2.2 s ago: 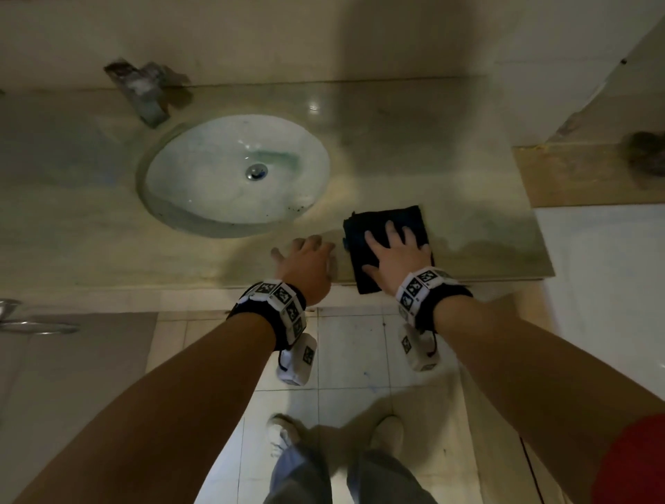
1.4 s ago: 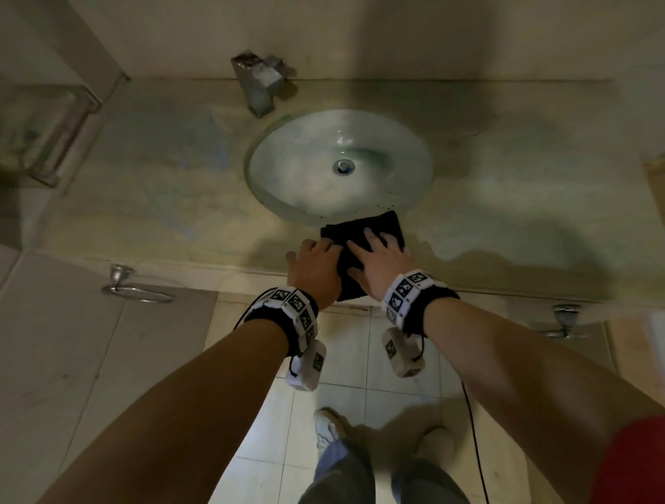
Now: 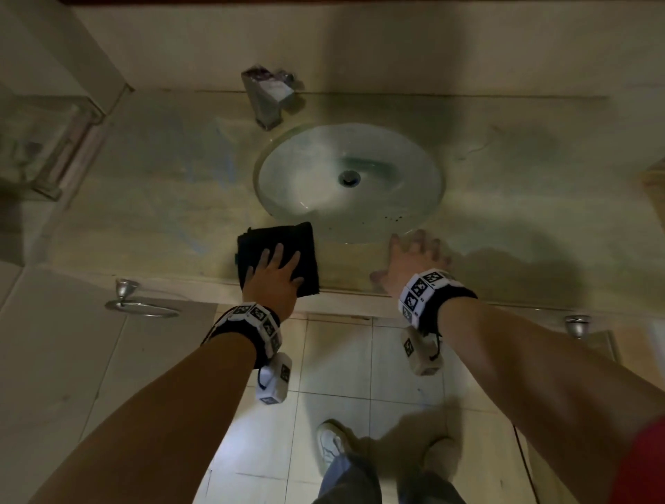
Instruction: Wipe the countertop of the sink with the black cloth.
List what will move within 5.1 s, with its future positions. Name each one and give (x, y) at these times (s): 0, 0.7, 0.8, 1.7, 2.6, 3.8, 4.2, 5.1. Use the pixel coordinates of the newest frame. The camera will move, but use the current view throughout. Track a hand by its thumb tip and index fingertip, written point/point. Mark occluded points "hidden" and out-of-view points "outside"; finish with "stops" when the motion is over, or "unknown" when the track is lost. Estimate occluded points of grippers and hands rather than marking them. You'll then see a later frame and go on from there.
black cloth: (277, 260) (258, 258) (260, 258) (305, 263) (174, 257) (194, 260) (174, 260) (155, 258)
left hand: (298, 275)/(296, 247) (292, 267)/(273, 238) (295, 266)/(274, 238) (332, 274)/(322, 243) (204, 266)/(193, 237) (221, 267)/(215, 241) (202, 265)/(191, 240) (186, 264)/(177, 237)
right hand: (373, 274)/(396, 234) (370, 276)/(407, 234) (370, 276)/(406, 234) (370, 277)/(405, 234) (248, 273)/(267, 229) (246, 273)/(269, 226) stops

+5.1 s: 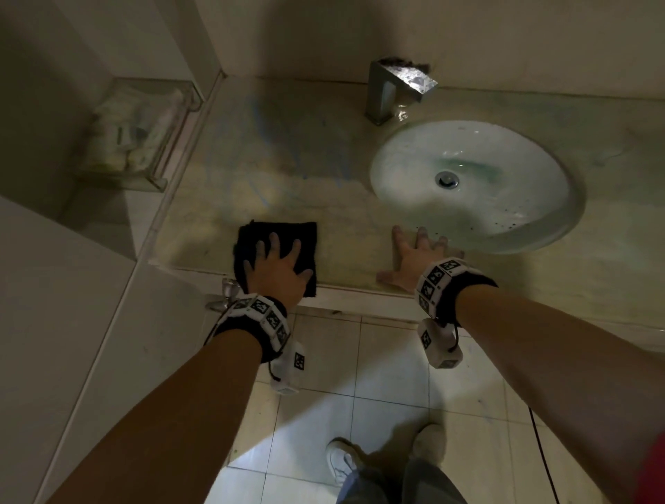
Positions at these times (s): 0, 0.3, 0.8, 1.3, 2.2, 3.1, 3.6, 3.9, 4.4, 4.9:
black cloth: (275, 259) (327, 255) (342, 252) (348, 208) (325, 239) (288, 234) (278, 206) (282, 220) (275, 245) (170, 206)
left hand: (310, 268)/(296, 237) (357, 273)/(353, 239) (367, 269)/(371, 237) (374, 222)/(375, 194) (355, 252)/(350, 222) (318, 242)/(310, 213) (307, 212)/(299, 187) (309, 224)/(302, 200) (292, 245)/(297, 233) (153, 211)/(158, 201)
right hand: (375, 276)/(397, 227) (376, 277)/(396, 228) (404, 279)/(408, 226) (402, 275)/(409, 222) (398, 271)/(407, 221) (346, 261)/(357, 203) (345, 261)/(357, 202) (344, 261)/(356, 202) stops

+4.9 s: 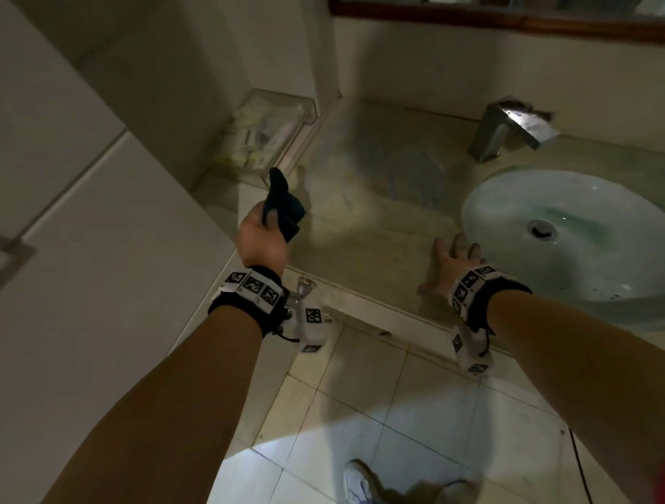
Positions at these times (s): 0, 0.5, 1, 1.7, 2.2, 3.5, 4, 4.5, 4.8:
black cloth: (282, 207) (292, 247) (292, 244) (299, 222) (308, 201) (349, 201) (314, 207) (317, 185) (323, 170)
left hand: (269, 209)/(272, 201) (308, 261)/(307, 242) (305, 260)/(304, 234) (315, 236)/(312, 211) (325, 215)/(321, 190) (360, 215)/(361, 193) (330, 220)/(321, 197) (333, 199)/(328, 176) (339, 185)/(335, 162)
right hand: (416, 289)/(439, 239) (417, 290)/(439, 240) (395, 280)/(421, 227) (395, 254)/(420, 207) (404, 242)/(433, 197) (404, 243)/(434, 196) (402, 243)/(433, 198) (419, 219)/(435, 198) (417, 196)/(442, 166)

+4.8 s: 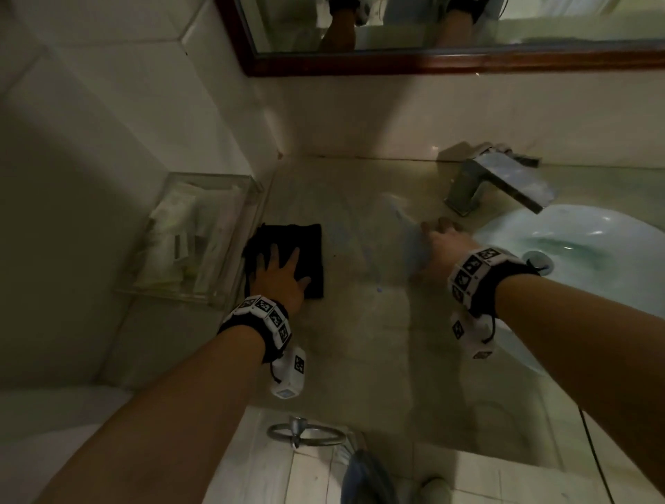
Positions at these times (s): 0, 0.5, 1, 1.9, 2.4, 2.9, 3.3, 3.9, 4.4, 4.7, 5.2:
black cloth: (284, 261) (290, 237) (302, 206) (316, 222) (361, 255) (356, 257) (362, 254) (323, 236) (313, 205) (309, 192) (328, 199)
left hand: (308, 275)/(295, 246) (313, 253)/(303, 223) (321, 223)/(315, 195) (328, 243)/(329, 213) (375, 276)/(380, 246) (302, 262)/(297, 234) (291, 275)/(282, 249) (291, 268)/(279, 255) (283, 254)/(278, 235) (284, 252)/(275, 232) (288, 256)/(277, 233)
right hand: (407, 280)/(424, 230) (412, 291)/(421, 224) (415, 289)/(420, 220) (414, 288)/(419, 218) (413, 289)/(418, 219) (377, 249)/(373, 218) (342, 277)/(339, 243) (312, 265)/(294, 235) (291, 218)/(285, 202) (289, 210)/(284, 181) (307, 216)/(305, 187)

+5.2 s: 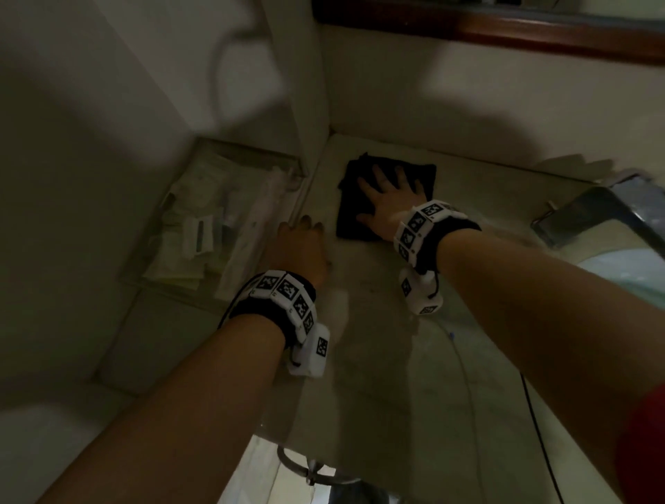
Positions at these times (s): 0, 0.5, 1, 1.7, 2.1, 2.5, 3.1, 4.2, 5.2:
black cloth: (387, 200) (454, 261) (440, 249) (380, 185) (393, 238) (413, 302) (488, 316) (487, 304) (412, 263)
left hand: (329, 263)/(318, 231) (332, 262)/(317, 234) (331, 261)/(319, 231) (330, 259)/(321, 220) (334, 264)/(320, 227) (356, 301)/(346, 260) (353, 302)/(340, 257) (361, 306)/(355, 271) (349, 278)/(345, 241)
right hand: (357, 216)/(359, 179) (422, 278)/(424, 234) (406, 266)/(410, 224) (348, 204)/(353, 168) (366, 262)/(361, 219) (397, 330)/(374, 285) (472, 333)/(451, 300) (500, 288)/(490, 273) (390, 295)/(381, 257)

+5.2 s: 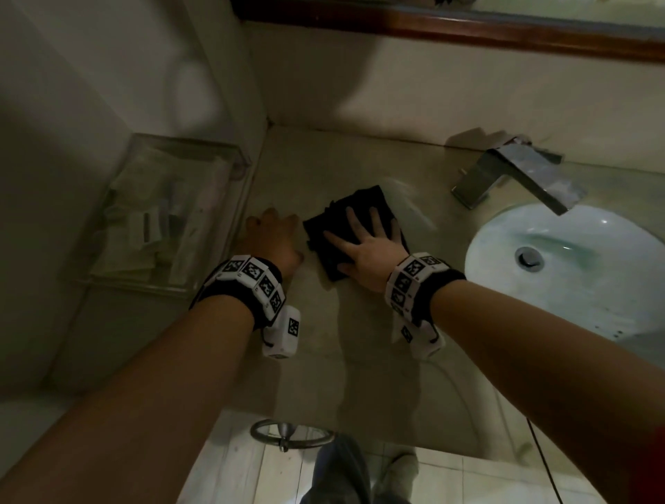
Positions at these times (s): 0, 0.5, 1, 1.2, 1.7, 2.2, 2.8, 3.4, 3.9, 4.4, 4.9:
black cloth: (354, 233) (342, 184) (409, 193) (432, 218) (423, 228) (363, 169) (405, 227) (515, 302) (417, 295) (392, 334) (464, 298)
left hand: (301, 255)/(293, 222) (299, 253)/(292, 213) (302, 257)/(293, 212) (303, 256)/(293, 211) (307, 253)/(292, 212) (306, 253)/(294, 213) (316, 258)/(303, 232) (357, 334)/(345, 291) (352, 350)/(336, 308) (353, 355)/(335, 311) (347, 363)/(335, 311)
right hand: (338, 264)/(326, 232) (322, 211)/(320, 181) (386, 215)/(392, 185) (410, 241)/(413, 208) (399, 253)/(401, 218) (342, 191)/(343, 164) (398, 254)/(385, 226) (524, 312)/(512, 293) (426, 316)/(413, 277) (373, 367)/(362, 330) (470, 320)/(457, 295)

